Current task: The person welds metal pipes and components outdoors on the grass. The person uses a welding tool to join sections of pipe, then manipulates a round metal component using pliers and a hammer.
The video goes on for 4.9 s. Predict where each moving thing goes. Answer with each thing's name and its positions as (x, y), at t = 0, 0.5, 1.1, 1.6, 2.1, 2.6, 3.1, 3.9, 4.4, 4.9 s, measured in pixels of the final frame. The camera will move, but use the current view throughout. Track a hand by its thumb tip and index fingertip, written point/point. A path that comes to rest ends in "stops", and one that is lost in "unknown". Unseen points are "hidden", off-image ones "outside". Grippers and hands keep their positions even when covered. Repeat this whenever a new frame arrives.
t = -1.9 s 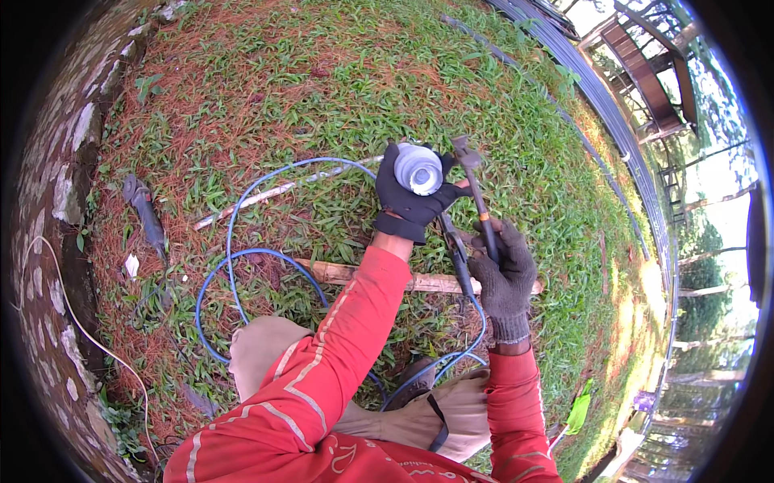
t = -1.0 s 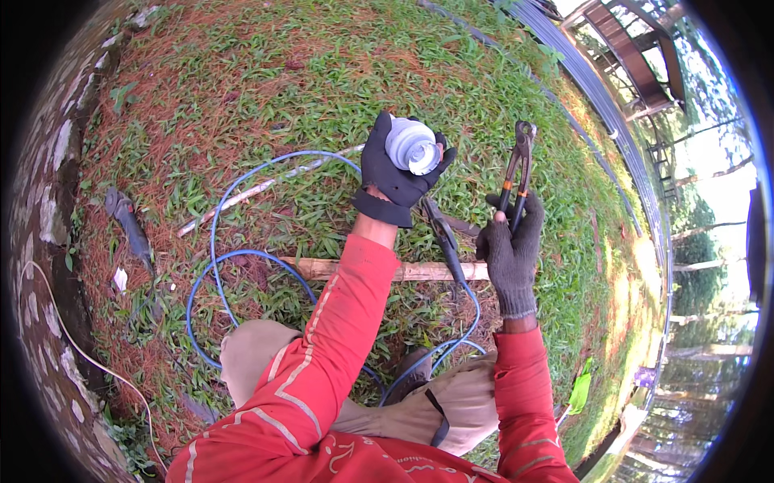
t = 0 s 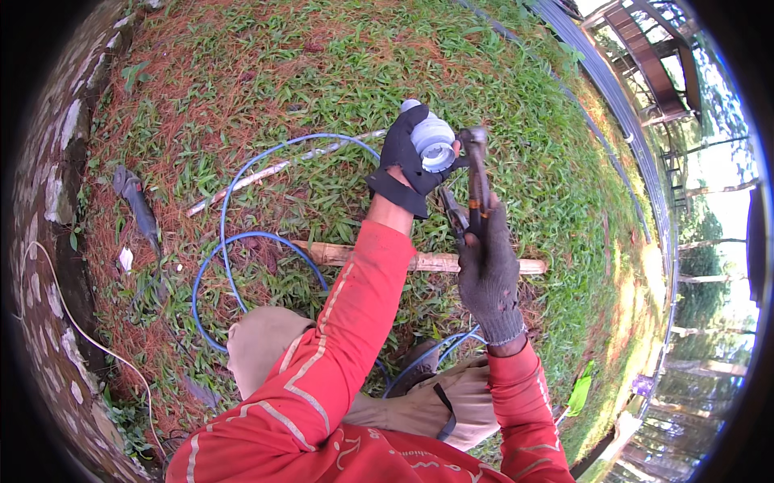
round silver metal component: (432, 141) (432, 135) (434, 152) (435, 153) (437, 152) (432, 151) (441, 154) (433, 151) (437, 152) (430, 160)
pliers with black and orange handles: (478, 185) (459, 184) (476, 183) (462, 185) (463, 187) (472, 183) (485, 183) (454, 186) (477, 186) (461, 190)
left hand: (419, 103)/(431, 113) (417, 99)/(434, 115) (419, 117)/(437, 123) (422, 118)/(434, 126) (423, 117)/(438, 125) (418, 120)/(430, 125) (421, 121)/(437, 123) (427, 123)/(436, 131) (415, 120)/(436, 127) (419, 125)/(433, 131)

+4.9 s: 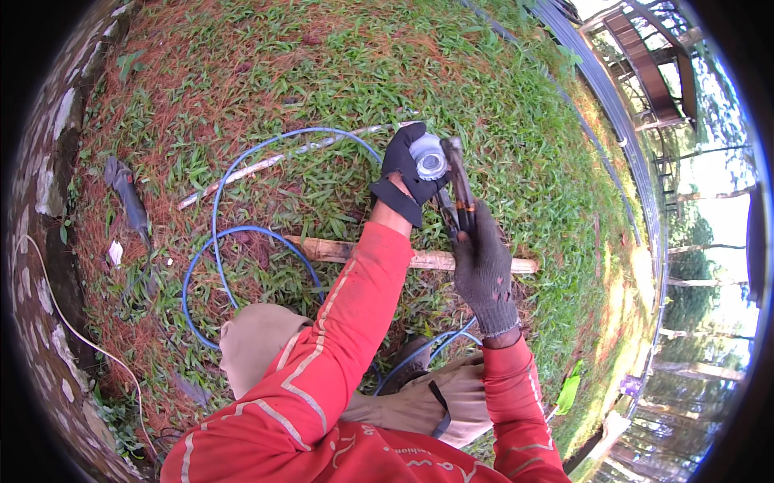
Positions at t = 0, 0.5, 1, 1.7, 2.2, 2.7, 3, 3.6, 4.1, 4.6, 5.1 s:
pliers with black and orange handles: (461, 188) (477, 187) (462, 187) (483, 184) (461, 186) (469, 186) (483, 188) (458, 191) (477, 185) (452, 192) (467, 191)

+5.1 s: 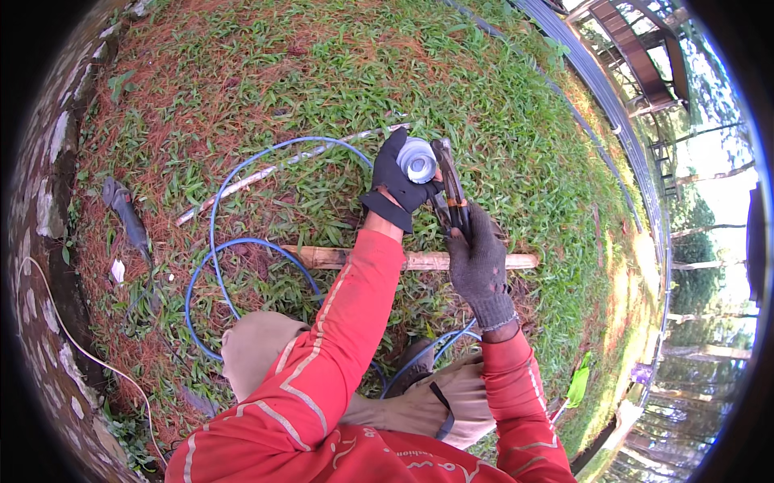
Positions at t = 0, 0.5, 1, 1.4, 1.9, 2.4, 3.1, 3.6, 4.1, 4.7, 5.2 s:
pliers with black and orange handles: (453, 188) (449, 188) (465, 186) (444, 192) (453, 188) (438, 190) (443, 198) (454, 187) (476, 183) (440, 194) (442, 188)
left hand: (393, 127)/(420, 134) (400, 127)/(418, 136) (409, 128)/(423, 139) (411, 131)/(422, 138) (400, 128)/(416, 136) stops

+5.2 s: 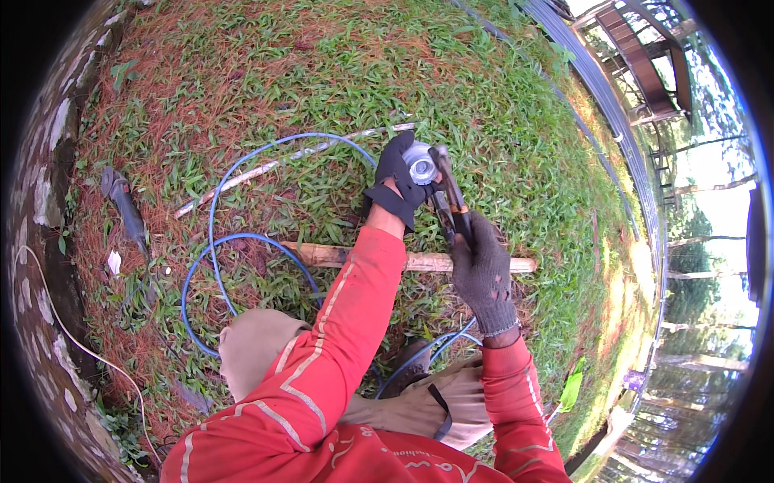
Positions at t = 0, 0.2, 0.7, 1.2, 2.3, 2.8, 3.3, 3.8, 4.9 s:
round silver metal component: (420, 164) (432, 159) (424, 163) (425, 166) (426, 162) (422, 169) (426, 162) (426, 163) (435, 161)
pliers with black and orange handles: (452, 194) (471, 191) (447, 196) (459, 194) (469, 189) (461, 196) (486, 189) (453, 196) (468, 192)
left hand: (416, 137)/(424, 143) (416, 131)/(431, 137) (416, 133)/(429, 143) (420, 135)/(427, 143) (414, 136)/(429, 145) (413, 135)/(424, 145) (415, 132)/(429, 141) (417, 132)/(431, 141) (424, 132)/(444, 142)

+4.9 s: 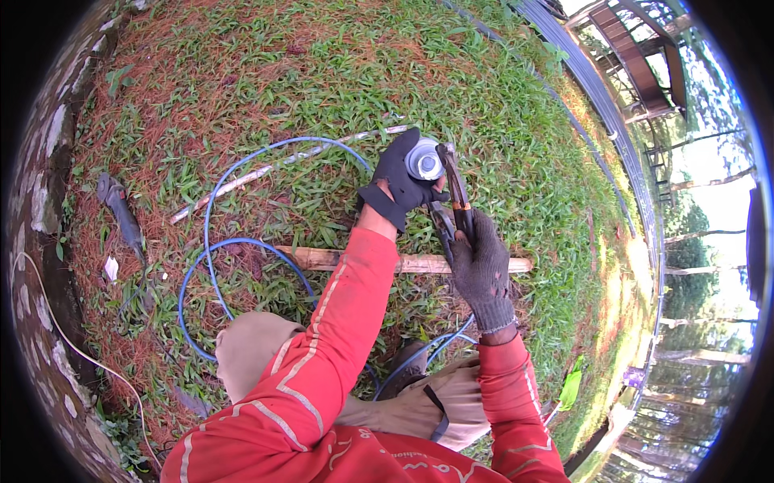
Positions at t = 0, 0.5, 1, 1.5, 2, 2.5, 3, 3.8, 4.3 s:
pliers with black and orange handles: (457, 191) (440, 193) (451, 194) (456, 186) (455, 191) (467, 186) (461, 193) (474, 187) (439, 197)
left hand: (413, 131)/(432, 140) (412, 133)/(421, 142) (408, 134)/(417, 143) (407, 126)/(424, 133) (409, 135)/(421, 144) (410, 134)/(421, 144) (405, 130)/(428, 142) (412, 136)/(423, 146) (415, 140)/(423, 146)

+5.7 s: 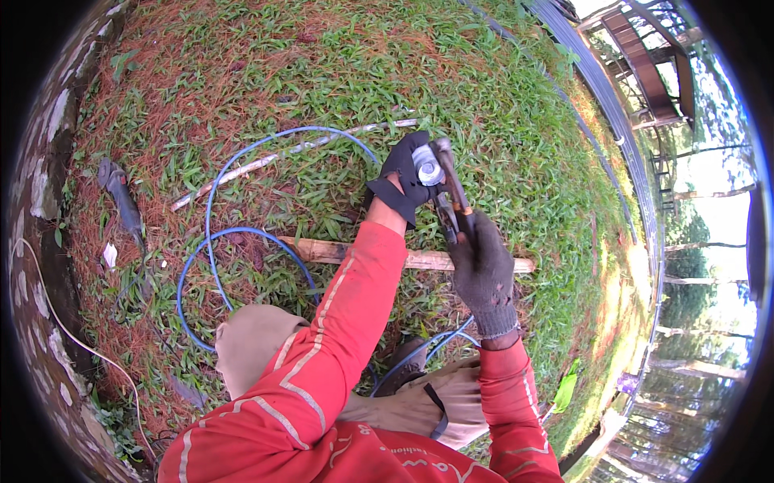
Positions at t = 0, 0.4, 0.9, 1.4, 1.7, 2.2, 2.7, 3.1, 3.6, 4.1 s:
pliers with black and orange handles: (456, 191) (460, 189) (467, 186) (476, 186) (453, 196) (460, 191) (486, 186) (477, 188) (461, 187) (447, 198)
right hand: (464, 236)/(468, 205) (465, 233)/(468, 207) (468, 232)/(477, 209) (468, 236)/(477, 208) (466, 235)/(469, 211) (465, 235)/(469, 208) (477, 230)/(486, 209) (474, 232)/(482, 210) (469, 232)/(471, 209) (467, 234)/(469, 209)

